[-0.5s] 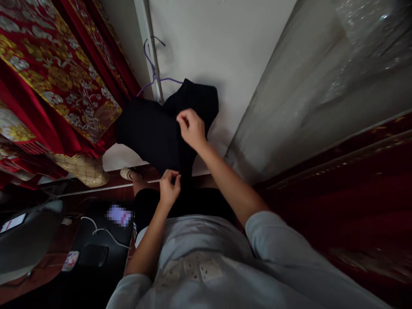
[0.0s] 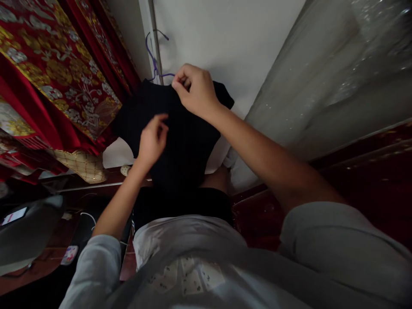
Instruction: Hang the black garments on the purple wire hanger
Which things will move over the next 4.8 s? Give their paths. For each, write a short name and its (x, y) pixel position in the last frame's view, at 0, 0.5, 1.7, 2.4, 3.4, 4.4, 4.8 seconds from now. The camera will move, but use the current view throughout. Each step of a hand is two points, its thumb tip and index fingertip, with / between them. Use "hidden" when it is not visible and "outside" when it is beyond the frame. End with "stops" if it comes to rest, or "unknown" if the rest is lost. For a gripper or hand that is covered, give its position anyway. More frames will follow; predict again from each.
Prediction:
black zip-up top: (177, 133) (172, 138) (167, 157) (169, 152) (191, 146) (183, 153) (189, 150)
left hand: (169, 129)/(170, 119) (166, 83)/(163, 89) (147, 132)/(147, 137) (151, 163)/(146, 165) (139, 114)/(137, 108) (152, 172)/(158, 165) (161, 177)/(176, 158)
right hand: (171, 84)/(175, 87) (172, 93)/(170, 98) (175, 154)/(171, 149) (172, 114)/(170, 111) (191, 111)/(194, 111) (187, 114)/(192, 114) (190, 112)/(195, 112)

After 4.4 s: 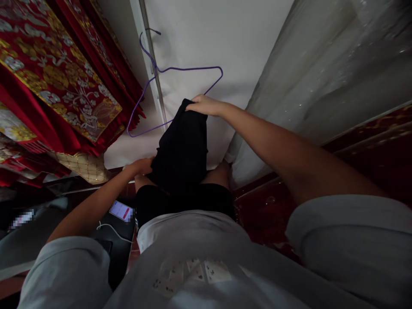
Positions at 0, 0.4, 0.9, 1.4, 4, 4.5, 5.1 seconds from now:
black zip-up top: (182, 150) (188, 146) (182, 149) (174, 150) (152, 168) (173, 118) (172, 138)
purple wire hanger: (158, 72) (158, 72) (158, 72) (158, 72) (140, 121) (173, 49) (156, 78)
left hand: (153, 170)/(159, 163) (162, 175)/(176, 155) (149, 179)/(158, 176) (132, 151)/(130, 152) (169, 116)/(165, 115) (121, 109)/(126, 111) (157, 136)/(159, 144)
right hand: (184, 110)/(189, 110) (187, 109)/(193, 108) (187, 107)/(194, 109) (188, 107)/(193, 108) (164, 137)/(158, 111) (198, 94)/(207, 68) (188, 113)/(192, 82)

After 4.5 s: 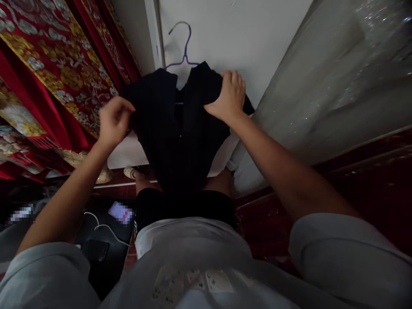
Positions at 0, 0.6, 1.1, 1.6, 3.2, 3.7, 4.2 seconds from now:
black zip-up top: (180, 124) (178, 143) (174, 136) (168, 131) (179, 137) (180, 130) (176, 161)
purple wire hanger: (185, 60) (167, 86) (164, 74) (168, 83) stops
left hand: (132, 113)/(136, 114) (163, 141)/(164, 148) (162, 143)/(159, 155) (164, 152)/(162, 162) (176, 99)/(179, 99) (135, 137)/(139, 148) (167, 141)/(169, 144)
right hand: (205, 102)/(216, 78) (195, 120)/(201, 91) (193, 112)/(200, 82) (170, 166)/(173, 174) unknown

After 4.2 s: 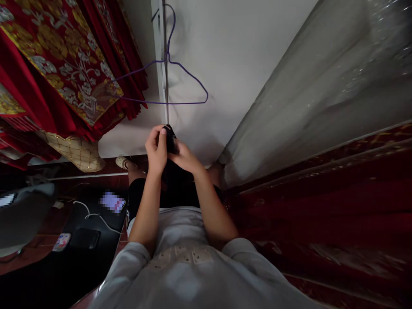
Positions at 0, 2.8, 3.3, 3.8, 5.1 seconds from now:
black zip-up top: (171, 150) (179, 125) (179, 113) (151, 133) (175, 112)
purple wire hanger: (167, 62) (164, 55) (167, 40) hidden (157, 31)
left hand: (164, 127)/(166, 131) (139, 74)/(146, 75) (131, 78)/(132, 74) (147, 104)/(144, 105) (157, 130)/(165, 113)

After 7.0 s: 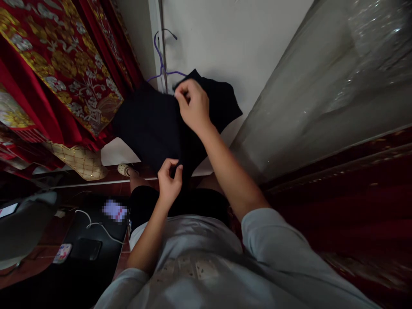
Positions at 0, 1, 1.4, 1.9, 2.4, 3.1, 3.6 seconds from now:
black zip-up top: (171, 127) (170, 115) (167, 131) (160, 129) (170, 155) (179, 144) (177, 145)
left hand: (182, 164)/(181, 165) (133, 38)/(144, 55) (153, 63)/(158, 82) (115, 87)/(113, 95) (154, 135)/(154, 140) (160, 161)/(157, 163) (139, 125)/(134, 127)
right hand: (173, 90)/(178, 95) (171, 119)/(174, 123) (159, 71)/(166, 88) (172, 132)/(174, 136) unknown

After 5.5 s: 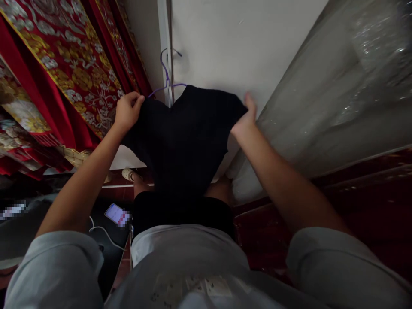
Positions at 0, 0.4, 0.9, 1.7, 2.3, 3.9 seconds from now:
black zip-up top: (182, 137) (185, 126) (164, 181) (175, 136) (178, 134) (183, 131)
purple wire hanger: (169, 83) (148, 93) (172, 127) (171, 73) (178, 85) (178, 85)
left hand: (144, 97)/(143, 105) (147, 102)/(145, 108) (190, 129)/(183, 141) (168, 147)/(176, 127) (187, 165)/(181, 169) (192, 156)/(192, 159)

